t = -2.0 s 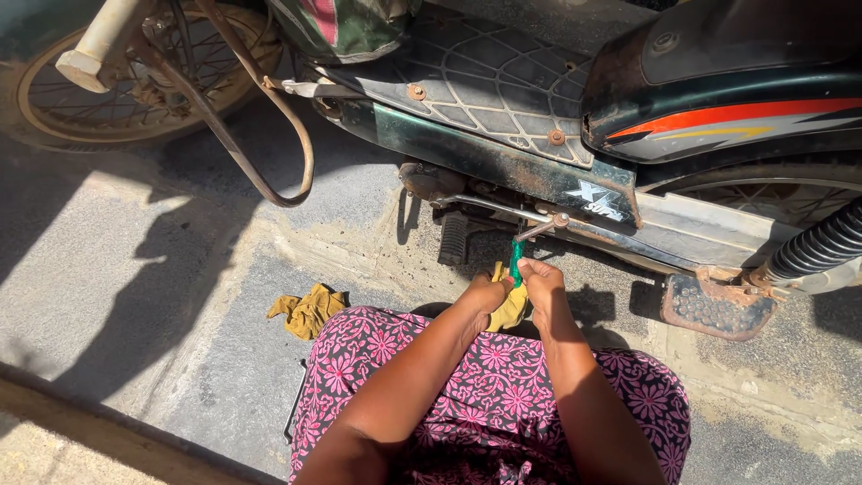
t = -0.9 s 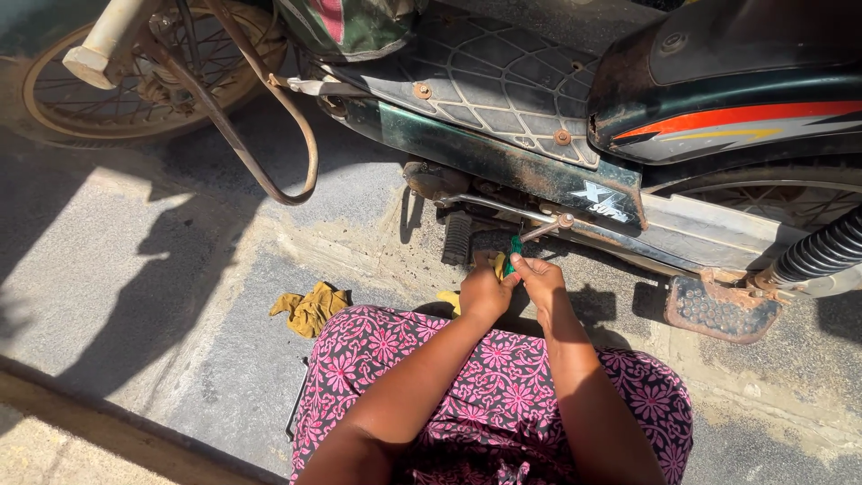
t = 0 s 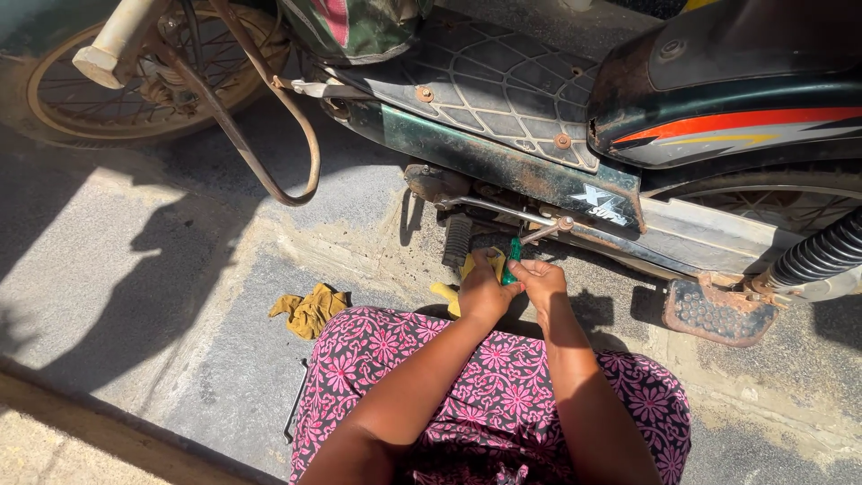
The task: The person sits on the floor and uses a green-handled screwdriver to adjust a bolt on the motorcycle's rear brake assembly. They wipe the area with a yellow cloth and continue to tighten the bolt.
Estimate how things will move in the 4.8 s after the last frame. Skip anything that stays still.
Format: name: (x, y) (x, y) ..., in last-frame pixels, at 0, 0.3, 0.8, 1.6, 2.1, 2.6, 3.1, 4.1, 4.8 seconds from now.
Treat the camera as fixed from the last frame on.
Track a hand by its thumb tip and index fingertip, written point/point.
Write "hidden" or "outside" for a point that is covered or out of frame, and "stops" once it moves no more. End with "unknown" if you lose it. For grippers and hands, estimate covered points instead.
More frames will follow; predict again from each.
yellow cloth: (467, 280) (506, 304) (460, 288) (456, 286) (509, 297) (498, 284) (506, 303) (485, 295) (457, 292)
right hand: (512, 264)/(513, 264) (517, 264)/(517, 260) (513, 262)/(512, 262) (517, 263)/(518, 259) (513, 262)/(522, 256) (514, 261)/(522, 256) (517, 260)/(524, 253) (516, 261)/(529, 251) (516, 261)/(530, 249)

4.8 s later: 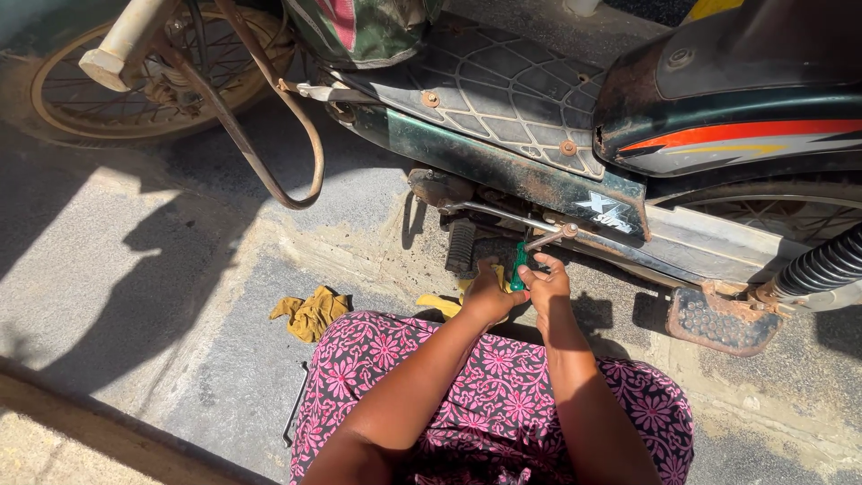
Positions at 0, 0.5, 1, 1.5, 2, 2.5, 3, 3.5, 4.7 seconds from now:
green-handled screwdriver: (520, 261) (517, 262) (523, 262) (522, 264) (542, 265) (541, 256) (539, 253) (545, 249) (543, 245)
yellow cloth: (461, 298) (503, 290) (510, 304) (518, 314) (516, 296) (500, 295) (489, 300) (479, 288) (483, 286)
left hand: (526, 291)/(492, 260) (523, 293)/(488, 251) (519, 283)/(491, 259) (521, 288)/(502, 269) (521, 293)/(493, 263) (504, 288)/(503, 274) (489, 292)/(491, 281) (516, 289)/(514, 279) (515, 302)/(516, 297)
right hand: (520, 267)/(534, 256) (515, 268)/(528, 259) (520, 266)/(532, 261) (522, 266)/(538, 257) (531, 269)/(540, 275) (535, 256)/(537, 268) (543, 250)/(527, 254) (542, 250)/(538, 256) (537, 246)/(540, 251)

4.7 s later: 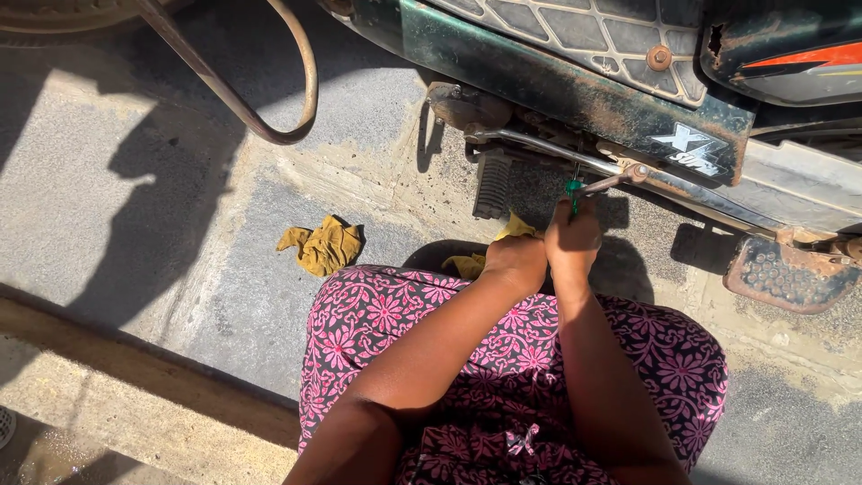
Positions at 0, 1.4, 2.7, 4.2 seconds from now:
yellow cloth: (496, 245) (442, 273) stops
left hand: (533, 266)/(535, 258) (494, 274)/(499, 260) stops

